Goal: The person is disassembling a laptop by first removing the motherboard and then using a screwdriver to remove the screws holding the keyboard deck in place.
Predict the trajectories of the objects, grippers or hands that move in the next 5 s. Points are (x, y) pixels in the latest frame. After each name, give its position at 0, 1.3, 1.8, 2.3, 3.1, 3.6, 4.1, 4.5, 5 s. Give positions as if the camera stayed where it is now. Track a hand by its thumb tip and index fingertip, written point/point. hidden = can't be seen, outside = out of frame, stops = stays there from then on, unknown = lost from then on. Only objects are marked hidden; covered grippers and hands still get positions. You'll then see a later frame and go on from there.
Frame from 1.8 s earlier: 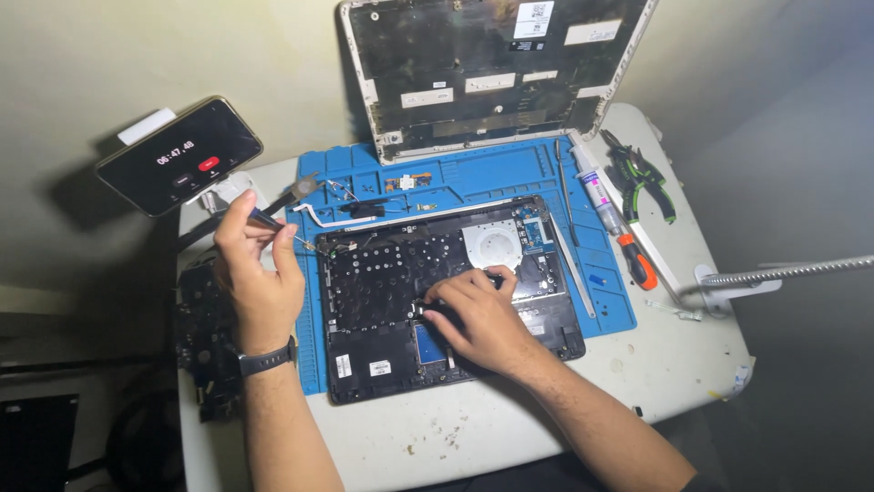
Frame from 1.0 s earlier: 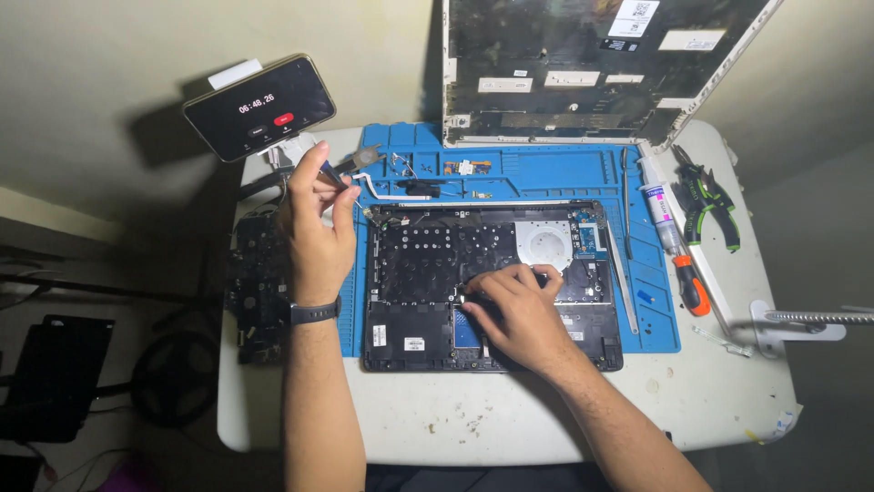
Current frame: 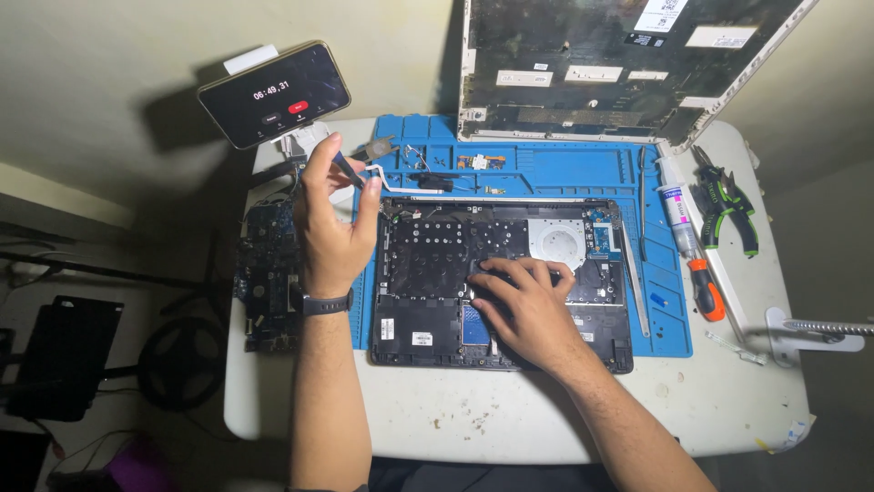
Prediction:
dark blue precision screwdriver: (359, 183) (361, 177) (384, 171) (361, 174) (349, 176) (358, 177) (351, 179) stops
left hand: (374, 177)/(333, 134) (373, 177)/(343, 130) (392, 181)/(395, 129) (362, 183)/(353, 132) (359, 183)/(327, 137) (362, 185)/(339, 138) (359, 185)/(330, 136) (367, 183)/(321, 140) (356, 187)/(322, 132)

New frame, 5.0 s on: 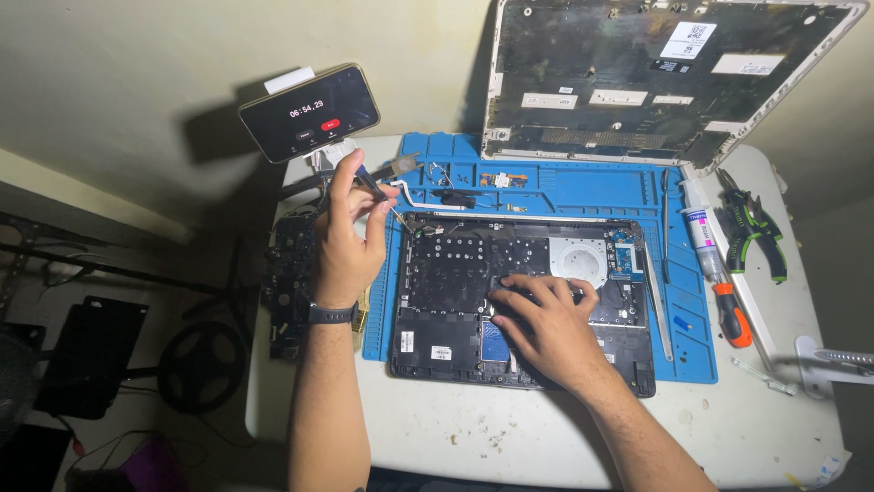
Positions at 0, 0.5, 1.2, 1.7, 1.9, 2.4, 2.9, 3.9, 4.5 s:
dark blue precision screwdriver: (381, 195) (384, 196) (388, 198) (359, 196) (353, 197) (365, 198) (380, 202) stops
left hand: (385, 202)/(356, 149) (398, 200)/(361, 154) (402, 201)/(371, 158) (377, 192)/(315, 157) (373, 191)/(307, 156) (381, 195)/(327, 158) (398, 207)/(360, 163) (382, 207)/(360, 157) (392, 205)/(360, 158)

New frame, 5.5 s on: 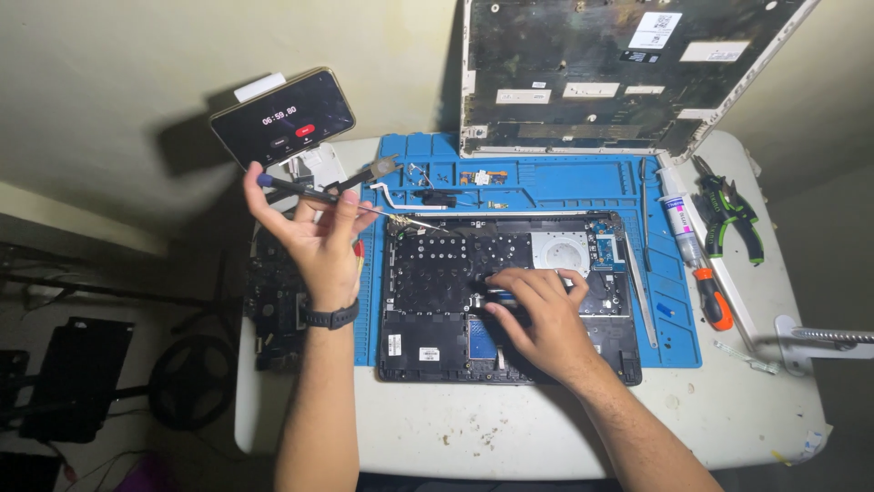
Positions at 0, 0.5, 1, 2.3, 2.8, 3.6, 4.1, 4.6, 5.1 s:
dark blue precision screwdriver: (335, 201) (440, 230) (413, 217) (401, 215) (324, 198) (331, 201) (339, 200) (375, 186) (374, 181)
left hand: (353, 190)/(254, 173) (445, 217)/(369, 181) (421, 206)/(350, 178) (405, 205)/(325, 176) (338, 189)/(255, 173) (343, 196)/(271, 171) (349, 197)/(289, 169) (374, 183)/(355, 139) (376, 178)/(352, 133)
right hand: (490, 308)/(489, 282) (522, 279)/(524, 272) (603, 270)/(598, 256) (667, 288)/(677, 270) (504, 302)/(506, 302) (504, 313)/(490, 297) (504, 309)/(488, 292) (507, 307)/(491, 292) (505, 308)/(496, 288)

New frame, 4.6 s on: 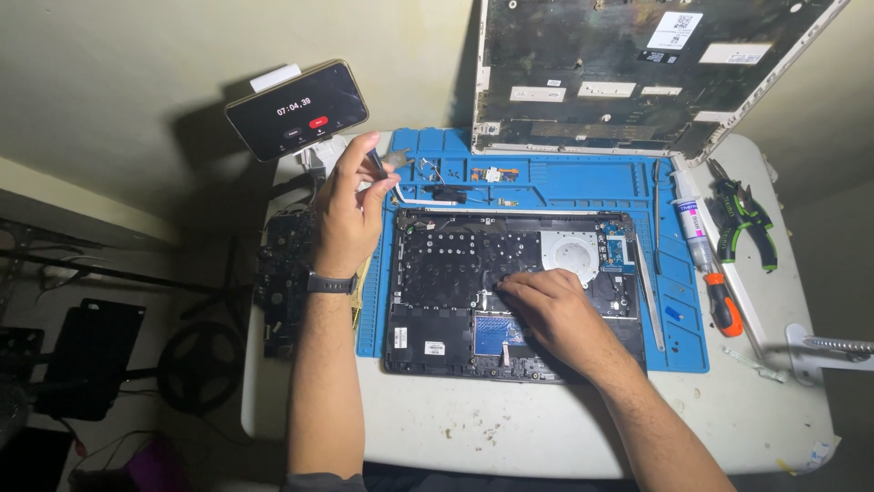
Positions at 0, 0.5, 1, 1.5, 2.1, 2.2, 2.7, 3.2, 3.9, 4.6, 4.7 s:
left hand: (385, 176)/(368, 131) (387, 170)/(365, 125) (390, 166)/(369, 108) (397, 165)/(373, 113) (396, 165)/(382, 115) (398, 163)/(380, 114) (389, 168)/(371, 111) stops

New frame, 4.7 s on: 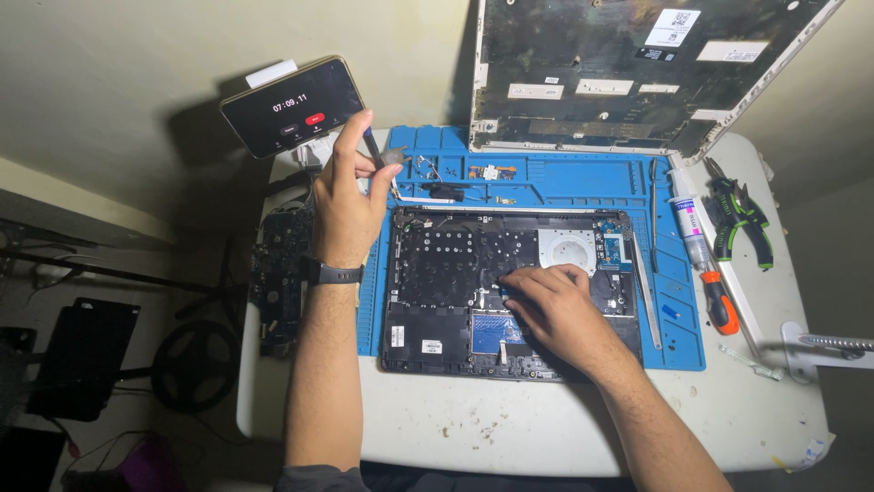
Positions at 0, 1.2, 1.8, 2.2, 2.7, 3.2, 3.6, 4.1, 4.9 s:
left hand: (391, 164)/(363, 113) (388, 163)/(372, 113) (385, 165)/(370, 113) (389, 161)/(364, 109) (393, 167)/(381, 116) (388, 173)/(376, 116) (392, 165)/(367, 110) (394, 169)/(379, 119) (392, 168)/(372, 118)

